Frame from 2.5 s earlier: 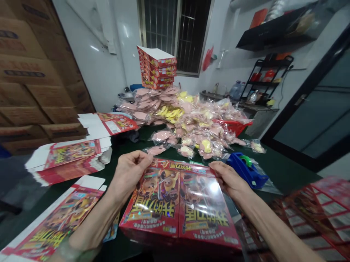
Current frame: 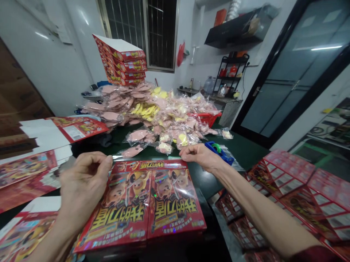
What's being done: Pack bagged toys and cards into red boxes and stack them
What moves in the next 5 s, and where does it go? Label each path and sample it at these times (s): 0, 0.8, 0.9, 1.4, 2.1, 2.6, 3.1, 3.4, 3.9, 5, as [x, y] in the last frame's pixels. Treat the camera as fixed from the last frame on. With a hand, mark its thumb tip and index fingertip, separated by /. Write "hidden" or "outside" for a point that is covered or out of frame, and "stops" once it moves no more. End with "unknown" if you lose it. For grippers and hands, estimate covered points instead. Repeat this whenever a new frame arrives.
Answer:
plastic-wrapped pack of red boxes: [145, 204] [147, 204] [147, 206] [155, 207] [152, 207] [154, 206] [160, 242] [160, 251] [155, 207] [150, 204]
left hand: [111, 160]/[108, 164] [116, 162]/[112, 167] [116, 162]/[112, 167] [119, 161]/[110, 170] [115, 164]/[106, 165] [80, 197]/[93, 187] outside outside [132, 184]/[123, 181] [92, 161]/[91, 161]
right hand: [182, 159]/[184, 159] [180, 160]/[185, 156] [180, 161]/[185, 155] [181, 162]/[185, 158] [184, 157]/[188, 159] [165, 167]/[173, 171] [168, 190]/[160, 182] [164, 196]/[151, 191] outside [158, 147]/[164, 151]

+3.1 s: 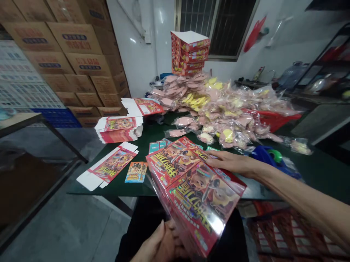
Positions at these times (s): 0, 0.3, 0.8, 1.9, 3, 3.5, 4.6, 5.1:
plastic-wrapped pack of red boxes: [191, 193] [191, 196] [193, 169] [188, 168] [189, 165] [190, 154] [186, 162] [192, 154]
left hand: [167, 218]/[187, 222] [171, 217]/[179, 225] [181, 146]/[174, 143] [161, 123]/[157, 125] [172, 137]/[168, 137] [167, 136]/[165, 142] [151, 143]/[150, 143] [156, 150]/[159, 163]
right hand: [207, 160]/[200, 155] [204, 161]/[193, 157] [211, 223]/[220, 235] [205, 128]/[208, 133] [202, 131]/[208, 137] [216, 139]/[218, 148] [168, 151]/[167, 157] [168, 152]/[168, 157]

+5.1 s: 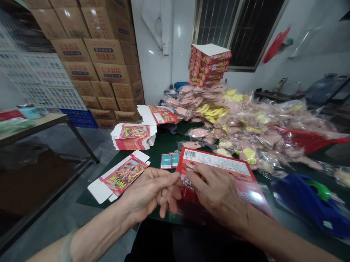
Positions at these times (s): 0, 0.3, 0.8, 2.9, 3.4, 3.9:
plastic-wrapped pack of red boxes: [224, 186] [224, 184] [218, 184] [215, 186] [217, 187] [218, 185]
left hand: [181, 175]/[183, 190] [181, 180]/[182, 187] [187, 172]/[189, 177] [178, 171]/[186, 166] unknown
right hand: [194, 178]/[190, 181] [192, 177]/[189, 180] [195, 170]/[188, 169] [326, 211]/[299, 201] [273, 186]/[275, 193] [265, 181]/[267, 192]

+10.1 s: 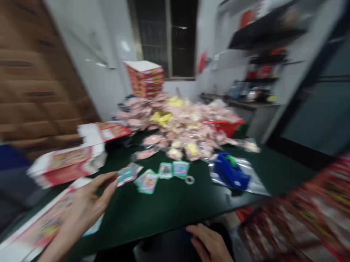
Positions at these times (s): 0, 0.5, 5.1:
red and white folding display carton: [105, 132] [105, 132] [181, 228]
left hand: [105, 190]/[106, 184] [73, 241]/[81, 226] [154, 199]/[146, 212]
right hand: [195, 240]/[187, 238] [82, 179]/[78, 178] [165, 231]/[169, 212]

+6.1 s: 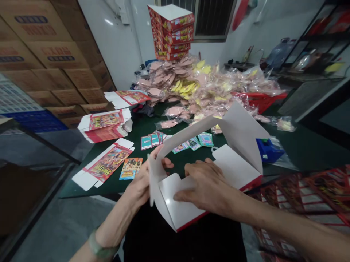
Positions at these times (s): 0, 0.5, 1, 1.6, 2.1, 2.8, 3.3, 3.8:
red and white folding display carton: [203, 171] [191, 209] [191, 225] [189, 229] [195, 231] [196, 230] [196, 226] [192, 225]
left hand: [161, 166]/[162, 151] [173, 179]/[162, 164] [174, 207]/[164, 191] [179, 202]/[168, 185] [187, 202]/[190, 191] [180, 201]/[193, 195] [185, 185]/[191, 187] [181, 204]/[189, 191]
right hand: [176, 193]/[189, 183] [186, 211]/[177, 185] [272, 250]/[267, 245] [210, 209]/[224, 186] [226, 214]/[231, 201] [233, 213]/[220, 207] [230, 208]/[215, 196] [229, 216]/[211, 193]

